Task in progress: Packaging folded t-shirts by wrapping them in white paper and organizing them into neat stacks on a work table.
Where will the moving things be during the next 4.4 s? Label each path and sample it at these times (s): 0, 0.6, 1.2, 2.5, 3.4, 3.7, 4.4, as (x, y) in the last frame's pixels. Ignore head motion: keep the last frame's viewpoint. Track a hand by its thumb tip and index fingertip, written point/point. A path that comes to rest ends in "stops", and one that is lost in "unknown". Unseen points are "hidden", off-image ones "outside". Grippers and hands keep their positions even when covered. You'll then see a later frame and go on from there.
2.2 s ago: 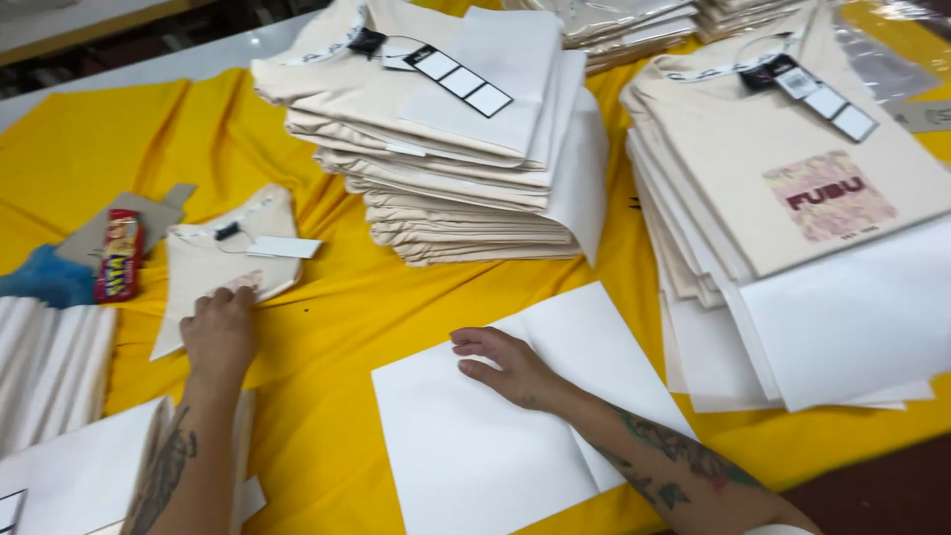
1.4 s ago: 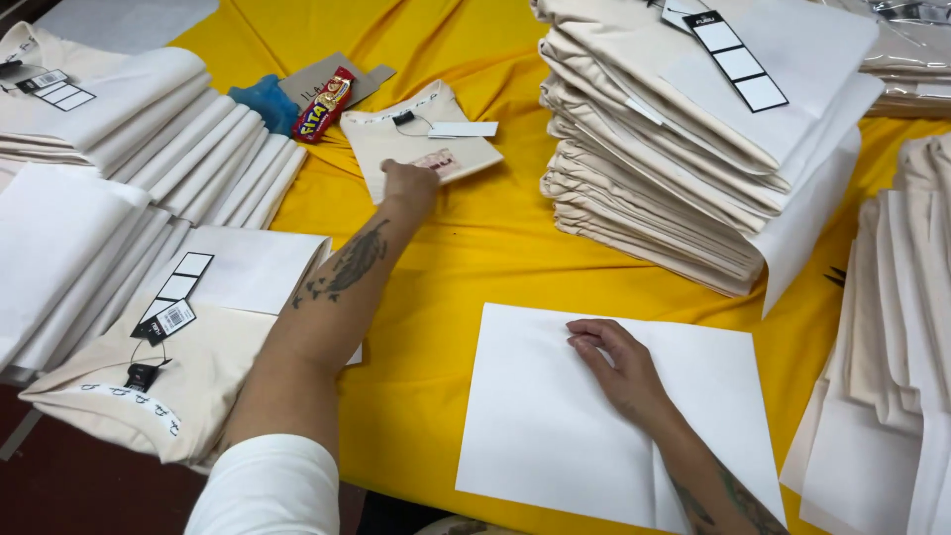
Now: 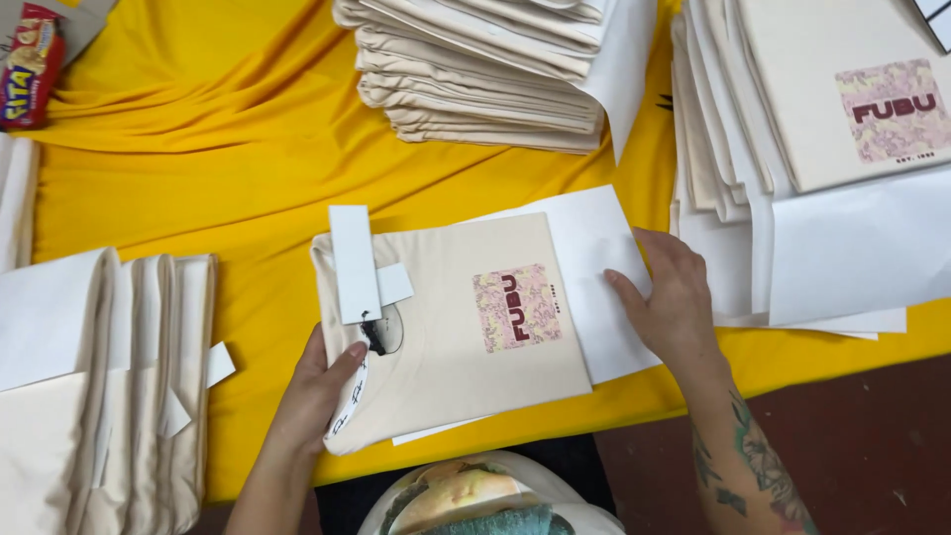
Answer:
folded cream FUBU t-shirt: (453, 324) (439, 331) stops
white wrapping paper sheet: (594, 282) (582, 282) (581, 285) (577, 284) (580, 283) (583, 278) (568, 267)
left hand: (360, 344)/(356, 312) (349, 362)/(346, 340) (352, 362)/(346, 344) (345, 370)/(339, 347) (353, 361)/(340, 328) (351, 364)/(341, 334) (346, 365)/(341, 339)
right hand: (606, 279)/(633, 235) (606, 293)/(641, 255) (613, 282)/(619, 283) (611, 277)/(614, 290) (618, 284)/(624, 290) (619, 279)/(626, 281) (559, 312)/(558, 260)

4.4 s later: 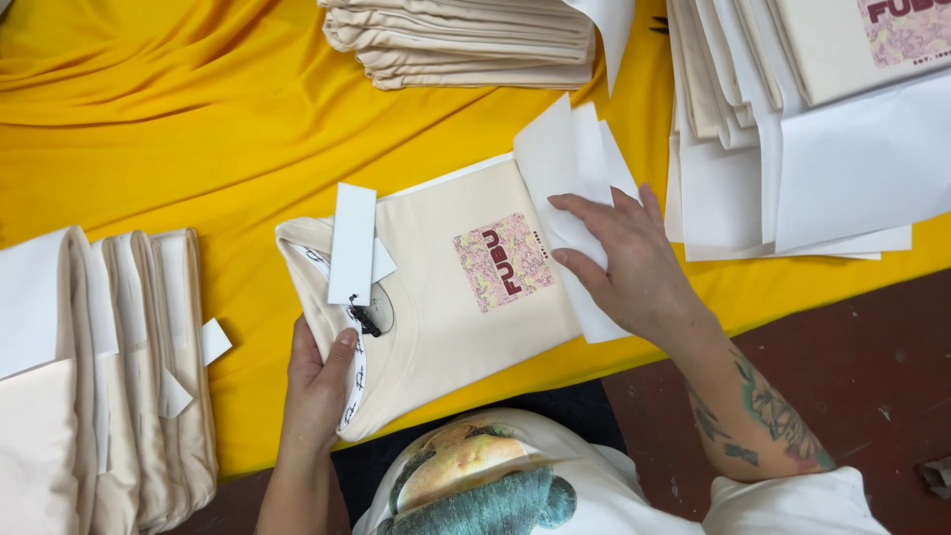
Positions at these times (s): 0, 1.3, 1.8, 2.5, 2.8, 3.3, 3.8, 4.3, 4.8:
folded cream FUBU t-shirt: (434, 290) (436, 282) (432, 285) outside (64, 424) (40, 389) stops
white wrapping paper sheet: (568, 208) (513, 255) (521, 262) (66, 205) (66, 297) (42, 320) stops
bunch of creased white paper sheets: (612, 163) (612, 163) (612, 163) (420, 289) (393, 280) (399, 268) (476, 223) (450, 237) (459, 239)
left hand: (345, 331)/(337, 305) (346, 329)/(337, 302) (288, 333)/(323, 318) (378, 333)/(384, 307) (373, 339)/(387, 316) (384, 347)/(381, 321) (431, 341)/(426, 309) (417, 335)/(412, 310) (428, 339)/(430, 313)
right hand: (561, 256)/(557, 202) (523, 255)/(510, 228) (531, 273)/(507, 260) (35, 280)/(15, 260) outside (497, 207)/(525, 136) (572, 220)/(645, 162) (535, 262)/(549, 220) (576, 247)/(639, 189)

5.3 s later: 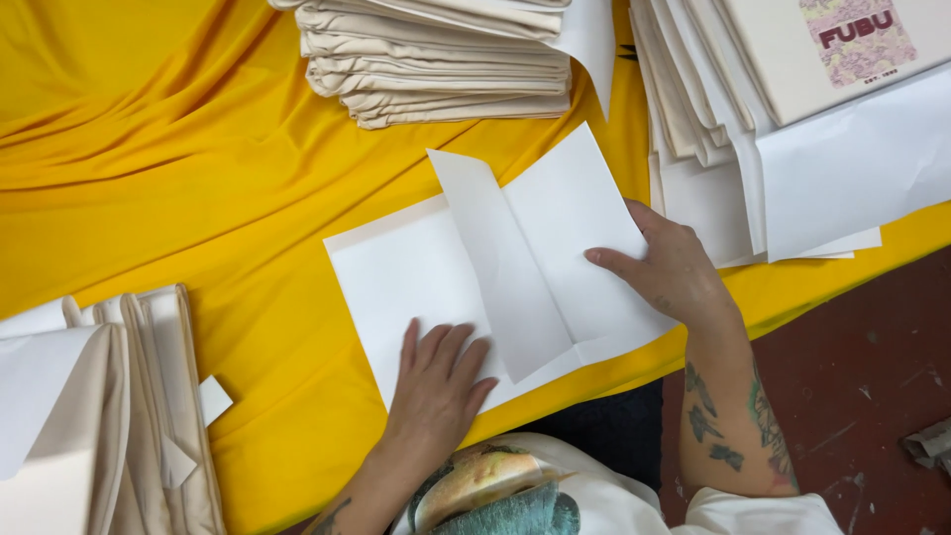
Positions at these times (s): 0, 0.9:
bunch of creased white paper sheets: (498, 275) (452, 300)
left hand: (495, 378)/(482, 347) (507, 297)/(510, 248)
right hand: (590, 249)/(610, 208) (561, 327)/(544, 299)

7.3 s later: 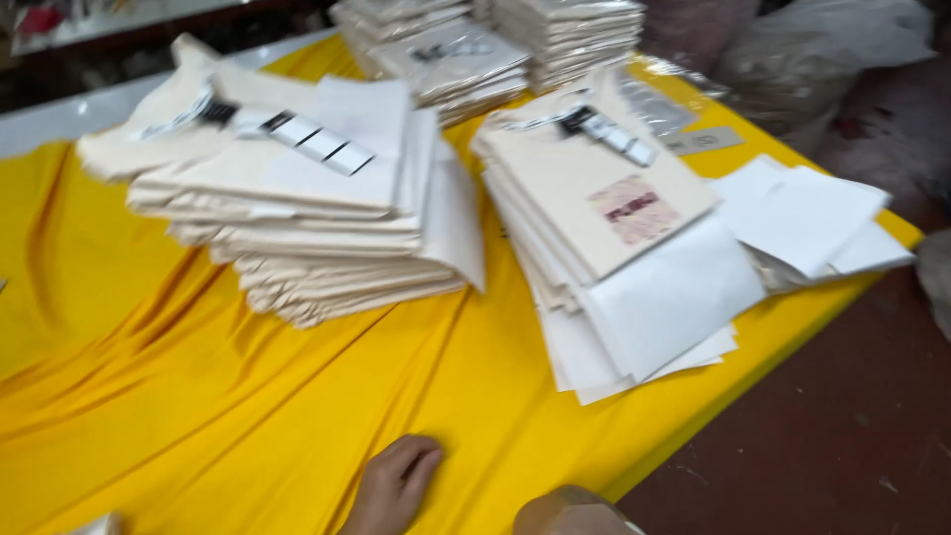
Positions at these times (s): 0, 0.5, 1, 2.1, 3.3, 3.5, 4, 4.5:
wide cardboard label marked ILALIM: hidden hidden hidden outside (14, 331) (111, 380) (269, 400) (113, 439)
long cardboard strip marked PANG IBABAW: hidden hidden hidden hidden outside (77, 349) (301, 372) (305, 379)
left hand: (436, 456)/(439, 455) (379, 411)/(382, 410) (204, 360)/(186, 353) outside (49, 364)/(18, 358) (126, 434)/(65, 434) (269, 453)/(269, 431) (144, 503)/(129, 469)

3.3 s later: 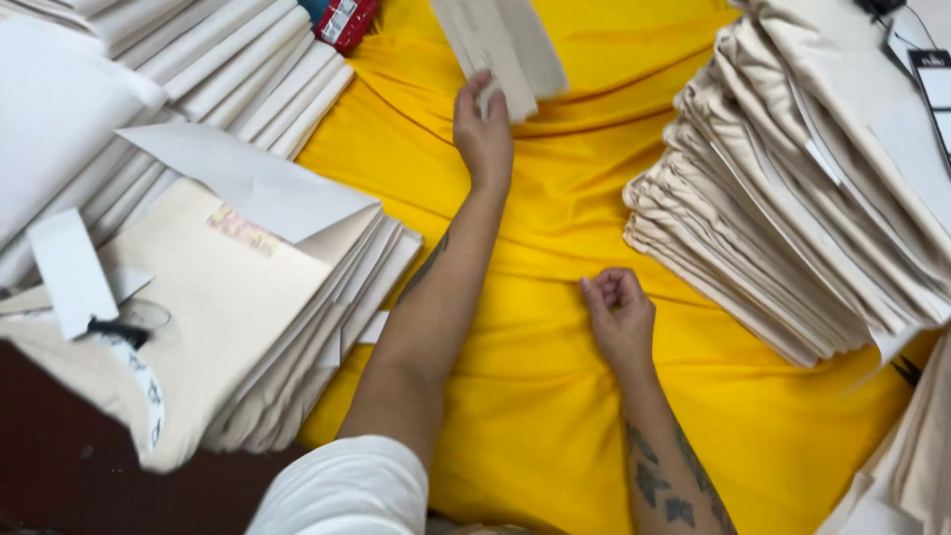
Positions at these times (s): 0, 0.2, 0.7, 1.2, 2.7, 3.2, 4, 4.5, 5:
wide cardboard label marked ILALIM: (505, 52) (549, 163) (614, 292) (551, 228) (581, 282) stops
short cardboard strip marked PANG ILALIM: hidden hidden hidden (575, 339) (565, 274) (557, 265) (527, 279) (546, 302) (512, 343)
long cardboard strip marked PANG IBABAW: (487, 33) (547, 114) (637, 286) (626, 291) (620, 317) (614, 312) (628, 310) (584, 297) (563, 281)
left hand: (491, 95)/(482, 72) (505, 204)/(482, 167) (571, 325)/(582, 307) (488, 271)/(503, 239) (537, 298)/(536, 294) (541, 303)/(539, 294) (534, 290)/(533, 285) (541, 301)/(550, 302) (528, 285)/(534, 279)
right hand: (585, 279)/(597, 287) (583, 286)/(600, 271) (628, 290)/(604, 267) (644, 295)/(594, 279) (677, 298)/(605, 273) (595, 312)/(587, 281) (631, 298)/(615, 275) (539, 345)/(618, 277) (564, 320)/(567, 300)

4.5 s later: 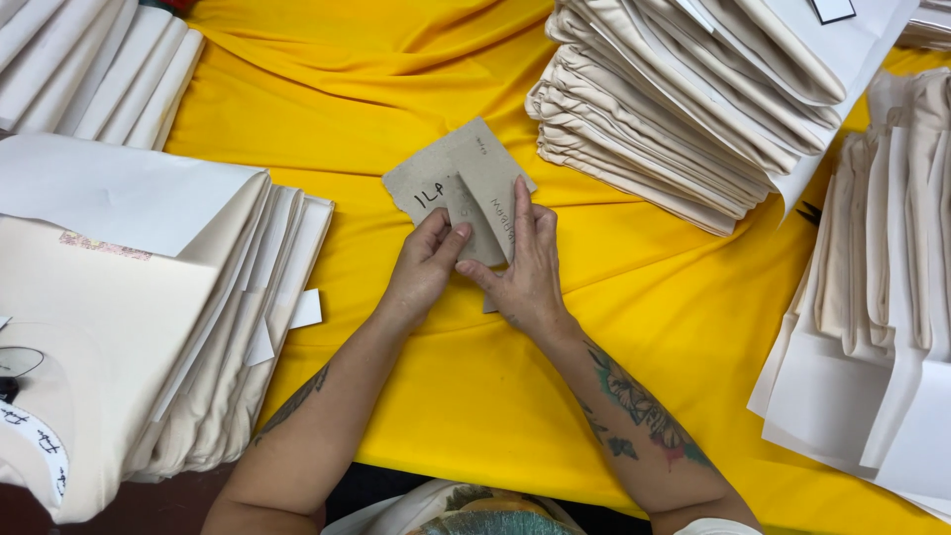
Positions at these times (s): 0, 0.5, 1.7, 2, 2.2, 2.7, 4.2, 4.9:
short cardboard strip marked PANG ILALIM: (468, 226) (442, 273) (478, 272) stops
long cardboard strip marked PANG IBABAW: (496, 205) (478, 199) (514, 195) (513, 194) (513, 194) (510, 194) (525, 184) (569, 266)
left hand: (462, 225)/(472, 225) (441, 211)/(448, 204) (435, 209)/(422, 181) (436, 206)/(430, 186) (436, 206)/(432, 190) (438, 208)/(436, 195) (425, 213)/(426, 203) (425, 211)/(422, 202)
right hand: (463, 263)/(526, 179) (488, 238)/(487, 218) (544, 201)/(552, 213) (546, 204)/(548, 196) (546, 204)/(547, 196) (545, 204)/(545, 200) (575, 194)/(579, 194) (560, 207)/(568, 203)

